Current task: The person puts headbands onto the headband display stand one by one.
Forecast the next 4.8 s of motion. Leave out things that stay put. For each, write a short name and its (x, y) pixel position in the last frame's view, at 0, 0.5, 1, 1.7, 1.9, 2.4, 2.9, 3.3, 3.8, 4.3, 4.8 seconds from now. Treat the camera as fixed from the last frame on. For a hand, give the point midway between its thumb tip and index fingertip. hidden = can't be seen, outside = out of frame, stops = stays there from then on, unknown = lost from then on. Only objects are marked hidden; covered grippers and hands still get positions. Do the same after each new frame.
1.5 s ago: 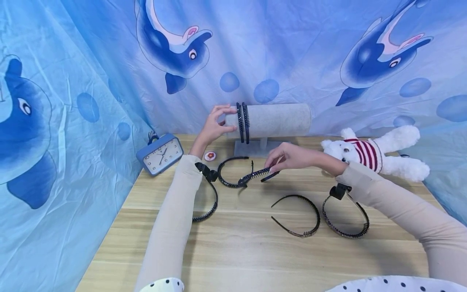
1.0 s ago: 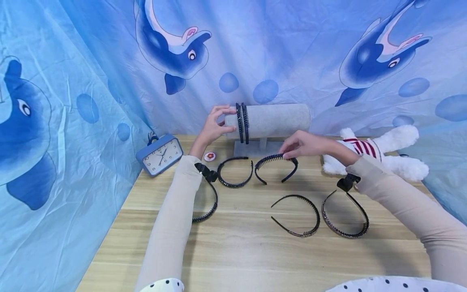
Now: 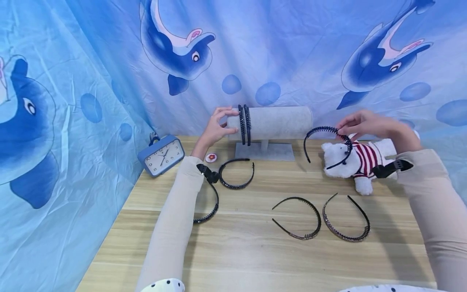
black toothed headband: (330, 130) (338, 112) (331, 117) (315, 118) (314, 119) (311, 119) (310, 119) (307, 119) (300, 119) (292, 120) (282, 121)
right hand: (336, 131) (338, 111) (325, 110) (313, 110) (312, 111) (311, 113) (308, 113) (305, 113) (297, 114) (288, 114) (279, 114)

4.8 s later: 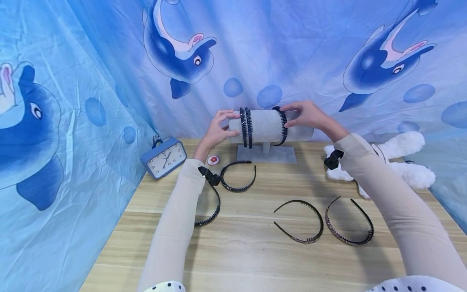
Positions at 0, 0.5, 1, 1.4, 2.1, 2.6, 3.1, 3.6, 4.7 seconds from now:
black toothed headband: (284, 123) (274, 124) (264, 125) (258, 125) stops
pink rhinestone headband: (322, 224) (322, 224) (322, 224) (322, 224) (322, 224) (322, 224) (322, 224) (321, 216) (302, 205)
right hand: (280, 117) (270, 117) (258, 117) (253, 117) (255, 118) (275, 164) (305, 207) (308, 208) (299, 210)

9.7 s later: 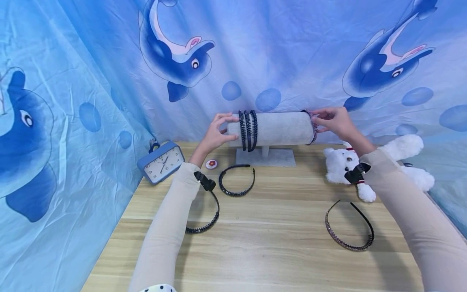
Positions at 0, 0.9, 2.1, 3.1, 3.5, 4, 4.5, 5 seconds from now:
pink rhinestone headband: (314, 126) (312, 125) (311, 125) (300, 127) (293, 127) (285, 126) (282, 126) (268, 127)
right hand: (311, 116) (308, 121) (307, 122) (295, 118) (287, 118) (281, 118) (278, 119) (265, 120)

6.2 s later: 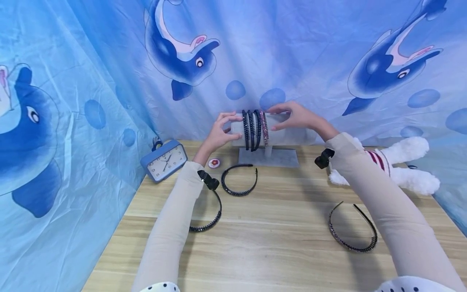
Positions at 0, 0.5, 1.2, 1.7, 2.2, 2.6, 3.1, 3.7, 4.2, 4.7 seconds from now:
multicolored rhinestone headband: (359, 250) (359, 250) (359, 250) (352, 247) (336, 248) (329, 243) (318, 211) (313, 174) (319, 155) (325, 143)
right hand: (267, 120) (291, 148) (325, 217) (324, 224) (315, 224) (314, 220) (320, 196) (324, 172) (330, 157) (335, 147)

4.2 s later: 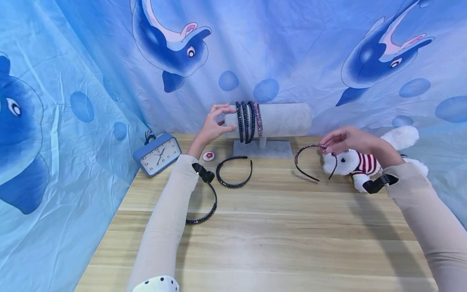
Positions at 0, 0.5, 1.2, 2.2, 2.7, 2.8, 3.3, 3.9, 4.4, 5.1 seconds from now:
multicolored rhinestone headband: (312, 146) (319, 134) (336, 117) (335, 105) (329, 107) (328, 107) (317, 112) (311, 118) stops
right hand: (324, 148) (329, 139) (346, 124) (334, 109) (325, 107) (324, 107) (313, 108) (306, 114) (307, 115) (307, 108)

